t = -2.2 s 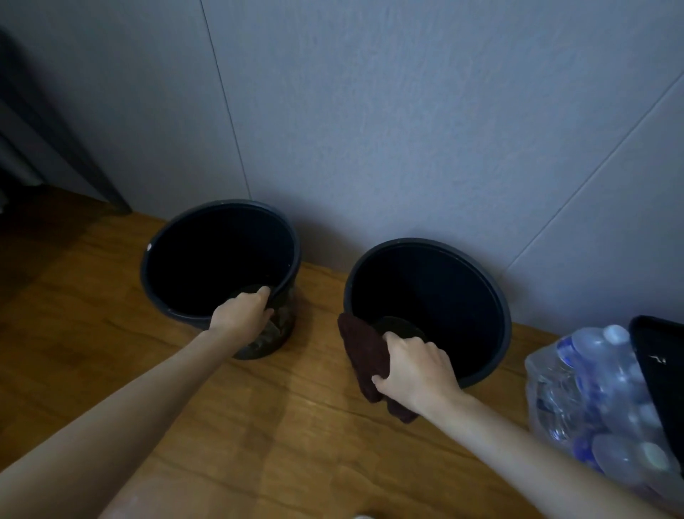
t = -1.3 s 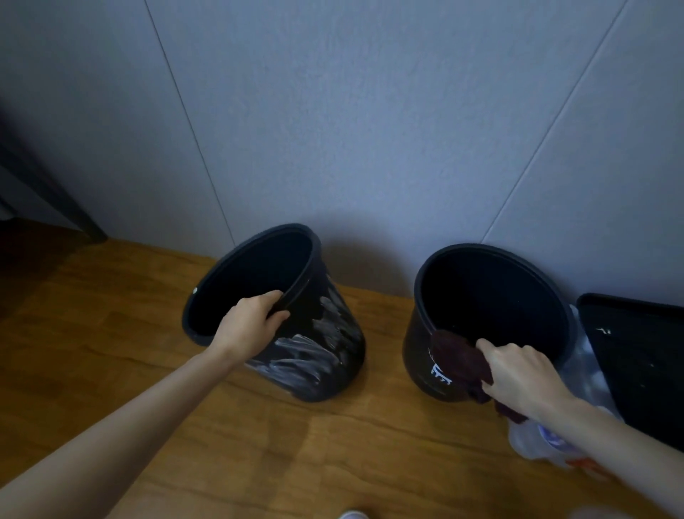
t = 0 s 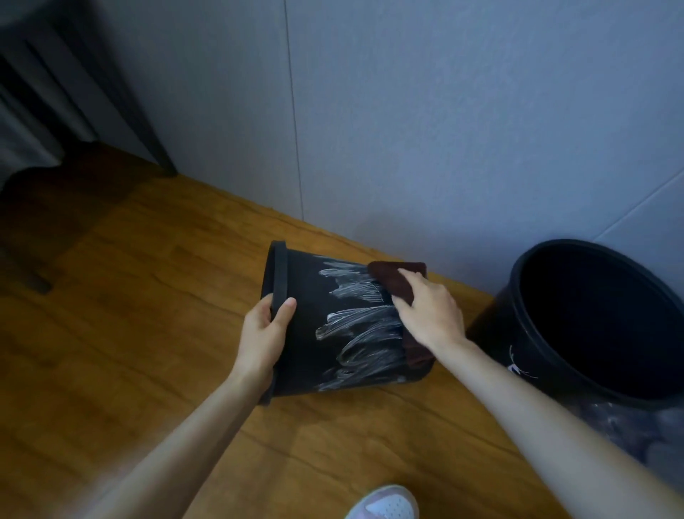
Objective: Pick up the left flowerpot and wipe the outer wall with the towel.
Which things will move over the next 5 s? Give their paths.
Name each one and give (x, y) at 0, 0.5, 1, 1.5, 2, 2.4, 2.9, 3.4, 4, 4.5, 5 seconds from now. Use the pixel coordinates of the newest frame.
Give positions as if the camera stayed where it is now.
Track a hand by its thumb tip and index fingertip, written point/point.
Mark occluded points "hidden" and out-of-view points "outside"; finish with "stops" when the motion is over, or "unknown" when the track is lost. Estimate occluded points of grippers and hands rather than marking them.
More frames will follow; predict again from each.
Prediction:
black flowerpot with white smears: (342, 324) (342, 322) (342, 316) (346, 315) (355, 311) (352, 309) (355, 305) (364, 301) stops
dark brown towel: (404, 300) (330, 283) (409, 296) (373, 283) (339, 278) (417, 300) (427, 299) (377, 280) (367, 280) (367, 288) (380, 281)
left hand: (292, 296)/(302, 293) (295, 291)/(303, 288) (297, 292)/(296, 292) (299, 288)/(302, 285) (317, 273)/(316, 275) (318, 272)/(312, 277) (331, 270)/(329, 274) (340, 261)/(337, 265) (347, 258)/(344, 260) (346, 261)/(344, 266) (337, 260)/(331, 264)
right hand: (394, 290)/(400, 262) (308, 287)/(326, 256) (407, 284)/(413, 269) (368, 281)/(375, 258) (330, 287)/(339, 253) (413, 293)/(425, 273) (423, 287)/(432, 270) (371, 287)/(382, 255) (367, 288)/(373, 248) (360, 294)/(368, 251) (375, 280)/(381, 247)

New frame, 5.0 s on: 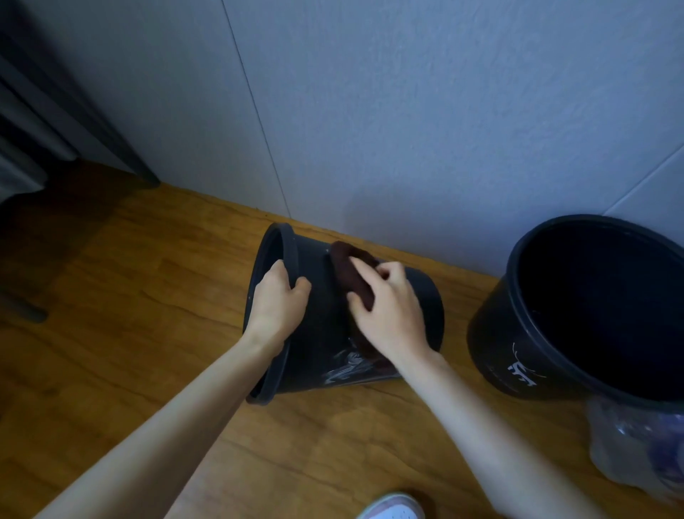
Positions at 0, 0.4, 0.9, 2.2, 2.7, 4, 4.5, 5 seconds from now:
black flowerpot with white smears: (337, 317) (333, 316) (343, 316) (334, 331) (353, 319) stops
dark brown towel: (356, 289) (416, 306) (359, 273) (412, 330) (343, 297) (403, 311) (448, 339) (386, 297)
left hand: (302, 272)/(299, 276) (305, 272)/(302, 275) (334, 286)/(336, 287) (321, 247)/(335, 266) (325, 248)/(341, 259) (337, 266)/(351, 271) (342, 273)/(357, 275) (353, 266)/(361, 275)
right hand: (350, 288)/(354, 250) (414, 288)/(415, 261) (355, 264)/(356, 230) (401, 287)/(411, 268) (325, 285)/(341, 237) (396, 265)/(403, 243) (446, 298)/(451, 285) (382, 255)/(390, 231)

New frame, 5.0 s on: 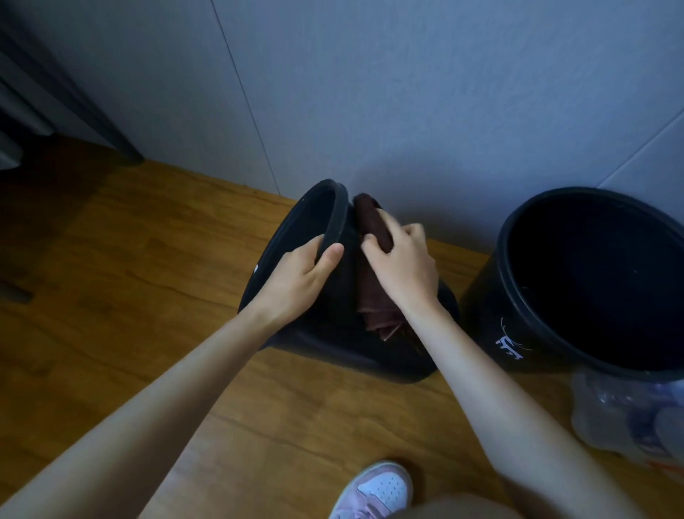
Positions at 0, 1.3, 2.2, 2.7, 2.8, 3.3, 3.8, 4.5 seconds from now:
black flowerpot with white smears: (342, 293) (333, 303) (330, 281) stops
dark brown towel: (374, 273) (431, 319) (405, 280) (332, 266) (350, 270) (349, 267) (415, 298) (425, 311)
left hand: (339, 240)/(348, 249) (334, 213)/(344, 236) (324, 227)/(338, 230) (321, 222)/(342, 227) (311, 223)/(330, 231) (319, 237)/(337, 238) (317, 241)/(335, 237) (340, 253)/(358, 242)
right hand: (370, 229)/(379, 205) (423, 279)/(423, 262) (417, 268)/(436, 221) (319, 265)/(327, 208) (353, 271)/(355, 223) (352, 253)/(351, 206) (419, 278)/(423, 248) (433, 286)/(435, 261)

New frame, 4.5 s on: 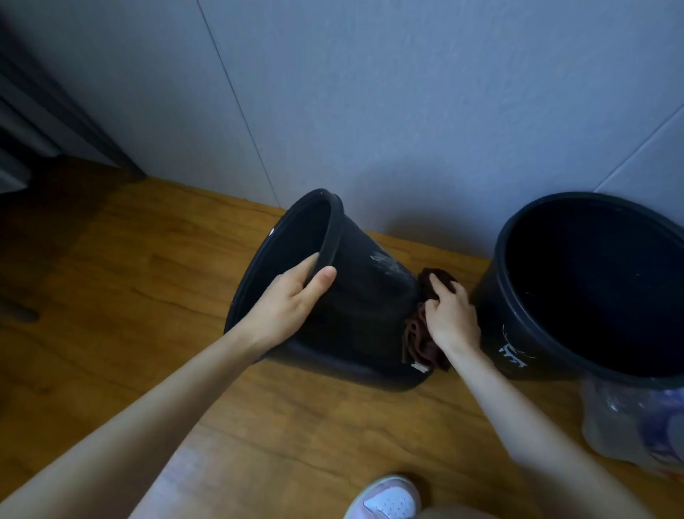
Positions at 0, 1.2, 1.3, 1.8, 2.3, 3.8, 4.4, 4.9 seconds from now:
black flowerpot with white smears: (329, 297) (311, 293) (309, 294) (316, 292) stops
dark brown towel: (425, 321) (396, 320) (384, 315) (408, 319) (339, 277) (343, 277) (329, 279) (392, 315)
left hand: (336, 266)/(353, 256) (329, 240)/(341, 238) (327, 243)/(339, 240) (327, 235)/(342, 239) (325, 238)/(339, 242) (320, 253)/(334, 260) (308, 254)/(321, 260) (312, 251)/(325, 252)
right hand: (433, 296)/(434, 270) (392, 312)/(411, 266) (375, 303)/(399, 254) (408, 299)/(415, 267) (335, 265)/(342, 219) (346, 267)/(342, 220) (324, 275)/(315, 225) (393, 294)/(401, 258)

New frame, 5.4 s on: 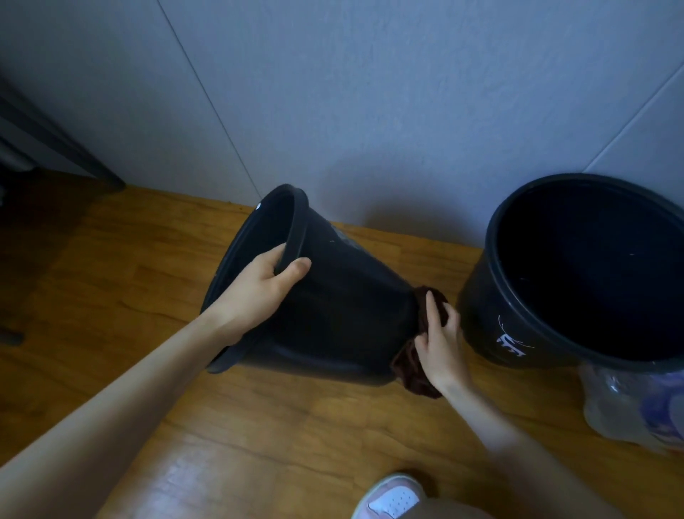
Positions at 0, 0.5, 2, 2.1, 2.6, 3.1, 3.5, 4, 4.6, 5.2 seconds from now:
dark brown towel: (421, 342) (333, 284) (329, 283) (363, 294) (310, 270) (367, 289) (402, 308) (334, 277) (383, 282) (418, 313)
left hand: (311, 251)/(319, 251) (302, 264)/(316, 261) (296, 231)/(316, 237) (285, 230)/(306, 230) (292, 232)/(310, 238) (302, 234)/(319, 231) (292, 228)/(311, 228) (319, 238)/(336, 234) (331, 256)/(347, 248) (299, 275)/(321, 264)
right hand: (420, 333)/(432, 290) (329, 277)/(321, 227) (322, 282)/(312, 230) (360, 284)/(353, 240) (298, 267)/(298, 205) (362, 278)/(357, 231) (396, 302)/(390, 259) (328, 273)/(321, 215) (378, 263)/(376, 221) (415, 287)/(415, 265)

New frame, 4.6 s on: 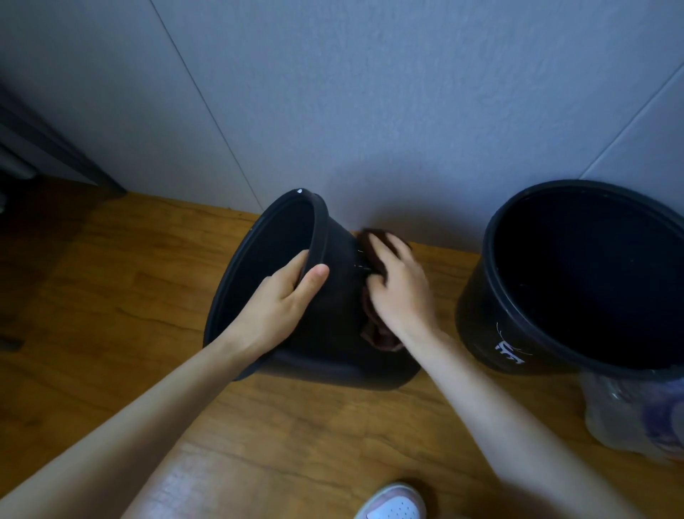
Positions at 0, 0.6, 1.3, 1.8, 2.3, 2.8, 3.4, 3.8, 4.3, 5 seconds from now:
black flowerpot with white smears: (314, 300) (309, 305) (314, 306) (312, 307) (306, 328) (319, 311) (320, 310) (321, 307) (320, 311) (317, 316)
dark brown towel: (379, 289) (416, 320) (423, 318) (378, 286) (402, 310) (424, 281) (411, 288) (414, 288) (424, 285) (409, 269)
left hand: (326, 264)/(343, 256) (293, 283)/(317, 272) (306, 301)/(331, 286) (292, 298)/(313, 289) (308, 244)/(310, 256) (306, 277)/(314, 262) (320, 273)/(325, 258) (323, 271)/(327, 255) (321, 274)/(302, 225) (376, 281)/(378, 273)
right hand: (375, 270)/(373, 228) (413, 293)/(413, 271) (424, 294)/(422, 273) (378, 255)/(372, 232) (403, 286)/(409, 256) (429, 278)/(425, 253) (416, 280)/(411, 255) (403, 283)/(425, 256) (451, 254)/(429, 265) (428, 241)/(409, 242)

